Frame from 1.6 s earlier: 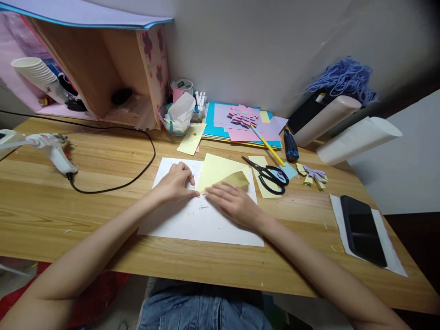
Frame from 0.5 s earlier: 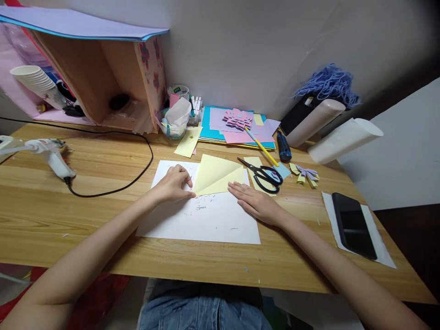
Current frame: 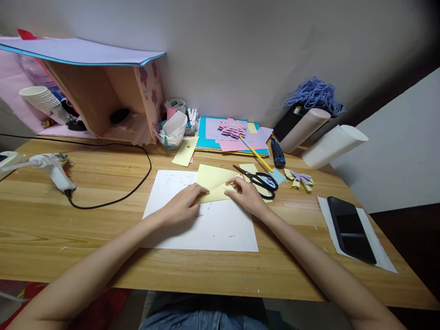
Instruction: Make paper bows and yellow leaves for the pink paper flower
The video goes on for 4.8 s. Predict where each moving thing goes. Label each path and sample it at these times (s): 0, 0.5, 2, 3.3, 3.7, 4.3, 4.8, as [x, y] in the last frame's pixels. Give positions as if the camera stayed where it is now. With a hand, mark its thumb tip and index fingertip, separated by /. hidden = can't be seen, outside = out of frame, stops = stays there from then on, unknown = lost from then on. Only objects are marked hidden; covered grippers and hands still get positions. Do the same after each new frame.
left hand: [199, 201]/[209, 195] [207, 198]/[207, 193] [201, 201]/[205, 195] [202, 205]/[215, 207] [209, 198]/[201, 204] [207, 195]/[201, 200] [207, 194]/[201, 199]
right hand: [227, 191]/[228, 184] [227, 188]/[228, 182] [244, 200]/[229, 199] [235, 208]/[229, 200] [235, 198]/[233, 200] [233, 193]/[239, 196] [233, 192]/[240, 196]

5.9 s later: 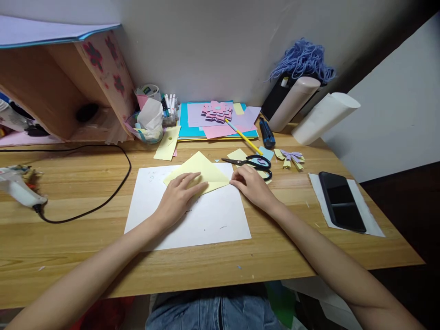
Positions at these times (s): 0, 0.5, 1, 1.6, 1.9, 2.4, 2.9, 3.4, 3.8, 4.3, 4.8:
creased yellow paper square: [201, 171] [199, 173] [197, 173] [196, 178] [197, 178] [204, 179] [209, 208] [198, 180] [199, 176] stops
left hand: [194, 191]/[206, 183] [195, 193]/[208, 187] [199, 198]/[214, 191] [168, 213]/[185, 204] [192, 203]/[192, 189] [204, 200]/[207, 204] [177, 193]/[189, 195] [173, 189]/[185, 191] [182, 198]/[179, 200] [181, 195]/[179, 197] [181, 195]/[191, 186]
right hand: [231, 181]/[232, 182] [225, 194]/[216, 192] [234, 194]/[221, 188] [230, 197]/[217, 194] [219, 191]/[216, 182] [230, 192]/[220, 193] [242, 229]/[224, 199] [214, 198]/[210, 199] [209, 184]/[213, 185] [208, 180]/[212, 182] [208, 180]/[211, 180]

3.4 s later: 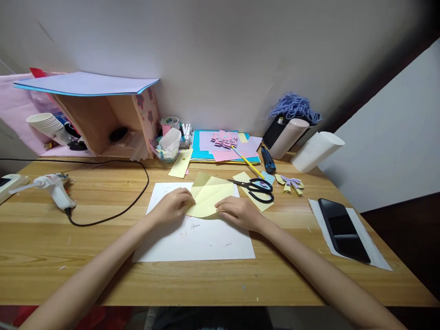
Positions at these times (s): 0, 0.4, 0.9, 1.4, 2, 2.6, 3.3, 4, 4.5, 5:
left hand: [187, 202]/[196, 205] [194, 211]/[190, 213] [193, 208]/[191, 210] [193, 209]/[202, 202] [191, 209]/[202, 207] [190, 210]/[203, 207] [189, 210]/[201, 207] [186, 211]/[198, 199] [186, 211]/[197, 200] [185, 210]/[195, 201]
right hand: [222, 214]/[218, 214] [217, 200]/[221, 203] [217, 198]/[220, 200] [216, 197]/[219, 198] [217, 197]/[217, 190] [209, 216]/[197, 213] [231, 212]/[220, 209] [199, 220]/[190, 216] [234, 210]/[226, 210] [242, 203]/[234, 203]

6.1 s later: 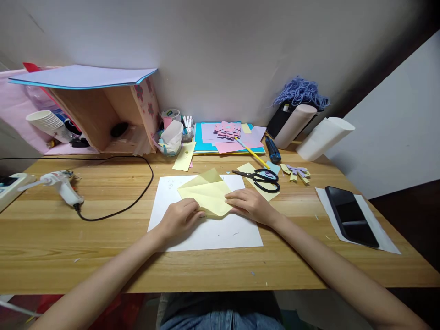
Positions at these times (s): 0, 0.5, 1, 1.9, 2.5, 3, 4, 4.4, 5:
creased yellow paper square: [208, 193] [209, 190] [209, 190] [210, 190] [208, 182] [209, 184] [207, 187] [206, 190] [227, 186]
left hand: [200, 212]/[197, 217] [199, 200]/[194, 207] [199, 200]/[194, 206] [199, 198]/[195, 193] [203, 201]/[216, 196] [202, 203]/[215, 196] [185, 214]/[202, 209] [181, 218]/[195, 211] [199, 191]/[208, 197]
right hand: [231, 210]/[226, 206] [231, 203]/[234, 205] [230, 201]/[236, 203] [235, 201]/[244, 201] [226, 206]/[215, 203] [236, 203]/[230, 202] [235, 207]/[223, 205] [222, 183]/[224, 173] [244, 172]/[243, 172]

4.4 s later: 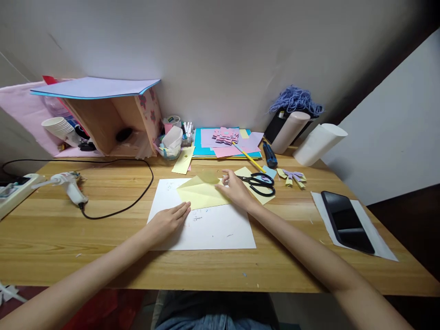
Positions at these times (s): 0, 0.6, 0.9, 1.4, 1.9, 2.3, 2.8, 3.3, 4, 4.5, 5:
creased yellow paper square: [203, 192] [221, 188] [232, 174] [235, 166] [226, 162] [215, 147] [206, 142] [211, 144] stops
black scissors: [258, 183] [258, 183] [258, 183] [257, 181] [257, 180] [256, 174] [239, 197] stops
left hand: [178, 218]/[192, 212] [195, 193]/[203, 199] [206, 180]/[206, 175] [233, 186]/[232, 189] [232, 176]/[228, 178] [221, 163]/[219, 165] [223, 162]/[221, 170] [224, 165]/[220, 168] stops
right hand: [218, 186]/[221, 176] [237, 175]/[238, 176] [249, 174]/[248, 172] [250, 173]/[248, 166] [261, 181]/[261, 178] [261, 180]/[261, 177] [245, 186]/[228, 201] [239, 191]/[226, 205] [239, 190]/[227, 205] [239, 192]/[229, 205] [236, 191]/[230, 204]

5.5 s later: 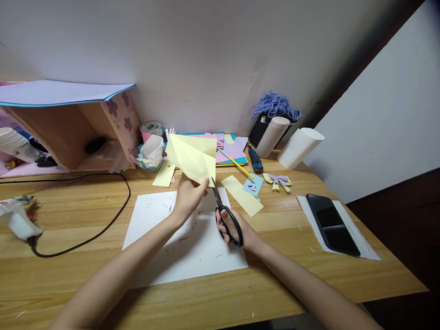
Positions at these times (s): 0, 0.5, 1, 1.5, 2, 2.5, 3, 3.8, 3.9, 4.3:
creased yellow paper square: [192, 159] [198, 162] [198, 166] [200, 165] [199, 165] [202, 167] [202, 166] [206, 168] stops
left hand: [210, 180]/[208, 188] [213, 184]/[211, 192] [209, 178]/[210, 179] [212, 181]/[211, 180] [211, 180]/[210, 180] [214, 183]/[214, 181] [215, 183]/[214, 182] [218, 186]/[216, 185] [218, 187]/[216, 185] [221, 187]/[218, 185]
right hand: [222, 209]/[217, 221] [224, 206]/[218, 220] [221, 208]/[218, 219] [226, 204]/[219, 219] [222, 205]/[219, 216] [226, 203]/[219, 217] stops

